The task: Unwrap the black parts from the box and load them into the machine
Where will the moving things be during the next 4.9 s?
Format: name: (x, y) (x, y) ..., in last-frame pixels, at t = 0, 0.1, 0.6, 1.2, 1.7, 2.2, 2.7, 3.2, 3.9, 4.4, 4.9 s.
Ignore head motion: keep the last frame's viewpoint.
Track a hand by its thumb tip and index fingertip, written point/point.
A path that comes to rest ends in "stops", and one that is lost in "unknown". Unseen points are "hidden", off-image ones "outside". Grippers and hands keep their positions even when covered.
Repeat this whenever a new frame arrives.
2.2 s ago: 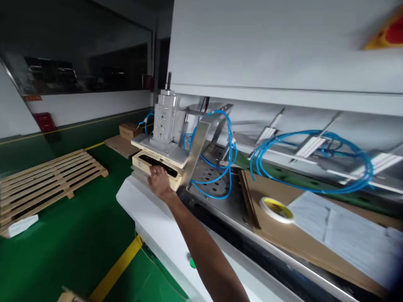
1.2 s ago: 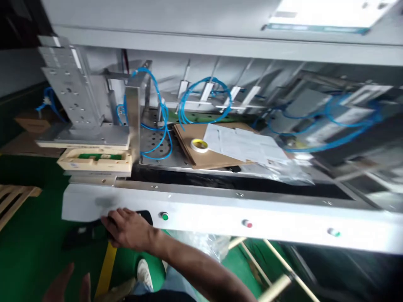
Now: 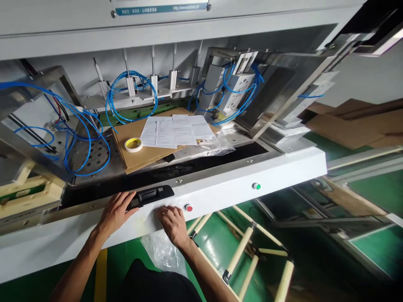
black plastic switch panel: (148, 196) (150, 196) (144, 197) (144, 197) (143, 197) (142, 196) (146, 196) (148, 201) (142, 201) (142, 204) (149, 228)
clear plastic wrapper: hidden hidden hidden hidden hidden hidden hidden (149, 208) (144, 204) (145, 207) (152, 227)
left hand: (136, 206)/(136, 192) (137, 206)/(137, 192) (106, 213)/(102, 206) (109, 218)/(114, 212) (113, 213)/(114, 213) (109, 205)/(107, 204) (137, 205)/(137, 191) (135, 211)/(137, 198) (133, 207)/(134, 194) (133, 209)/(137, 200) (135, 227)/(139, 224)
right hand: (162, 216)/(154, 212) (162, 215)/(154, 211) (162, 214)/(153, 207) (161, 209)/(155, 203) (159, 194)/(150, 191) (155, 192)/(149, 188) (155, 190)/(149, 187) (148, 209)/(139, 202) (146, 198)/(142, 192) (142, 197)/(143, 194) (146, 222)/(143, 226)

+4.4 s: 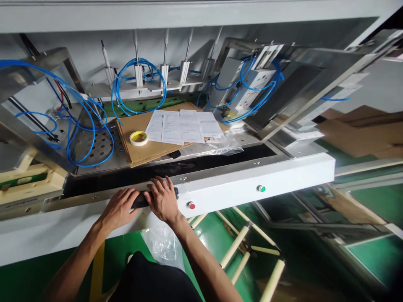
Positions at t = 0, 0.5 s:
black plastic switch panel: (145, 199) (151, 223)
clear plastic wrapper: (148, 202) (155, 223)
left hand: (136, 204)/(140, 195) (138, 222)/(142, 218)
right hand: (146, 192)/(146, 189) (150, 218)/(146, 221)

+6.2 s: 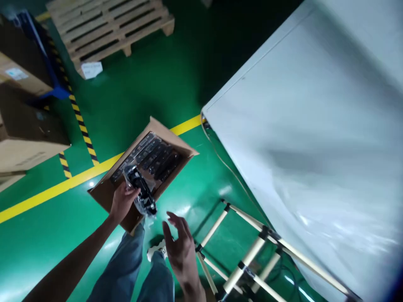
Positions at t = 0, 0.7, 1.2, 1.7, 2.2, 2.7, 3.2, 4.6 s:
black plastic switch panel: (141, 190) outside hidden hidden hidden hidden hidden hidden
clear plastic wrapper: (140, 189) outside hidden hidden hidden hidden hidden hidden
right hand: (165, 222)/(165, 211) outside unknown

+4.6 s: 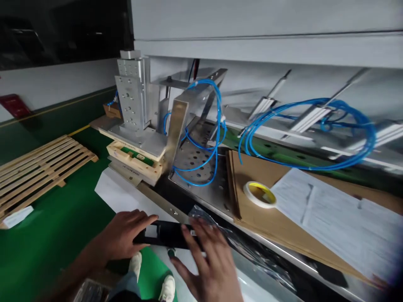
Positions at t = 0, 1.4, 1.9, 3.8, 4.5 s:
black plastic switch panel: (171, 235) (136, 152) (137, 155) hidden hidden
left hand: (145, 242)/(157, 220) (119, 186)/(122, 177) (123, 157)/(122, 146) (159, 288)/(158, 265) (169, 277)/(167, 256)
right hand: (179, 254)/(182, 229) (142, 158)/(147, 150) (142, 176)/(148, 164) unknown

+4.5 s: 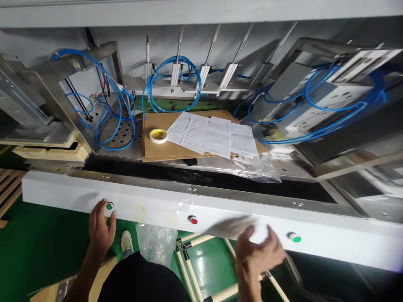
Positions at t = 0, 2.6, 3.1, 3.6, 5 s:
left hand: (116, 210)/(109, 198) outside outside outside outside

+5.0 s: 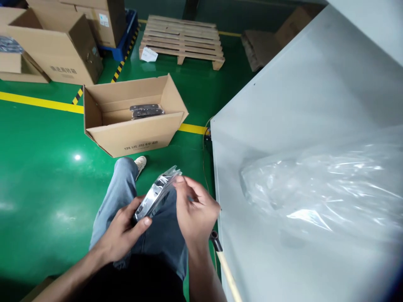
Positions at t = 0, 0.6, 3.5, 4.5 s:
black panel in clear wrap: (153, 198) (132, 202) (122, 169) (122, 174)
left hand: (149, 215)/(152, 203) (123, 186)/(140, 196) (110, 157)/(124, 159) (103, 152)/(126, 156)
right hand: (179, 177)/(176, 178) (157, 188)/(157, 185) (156, 196)/(155, 202) (169, 202)/(163, 192)

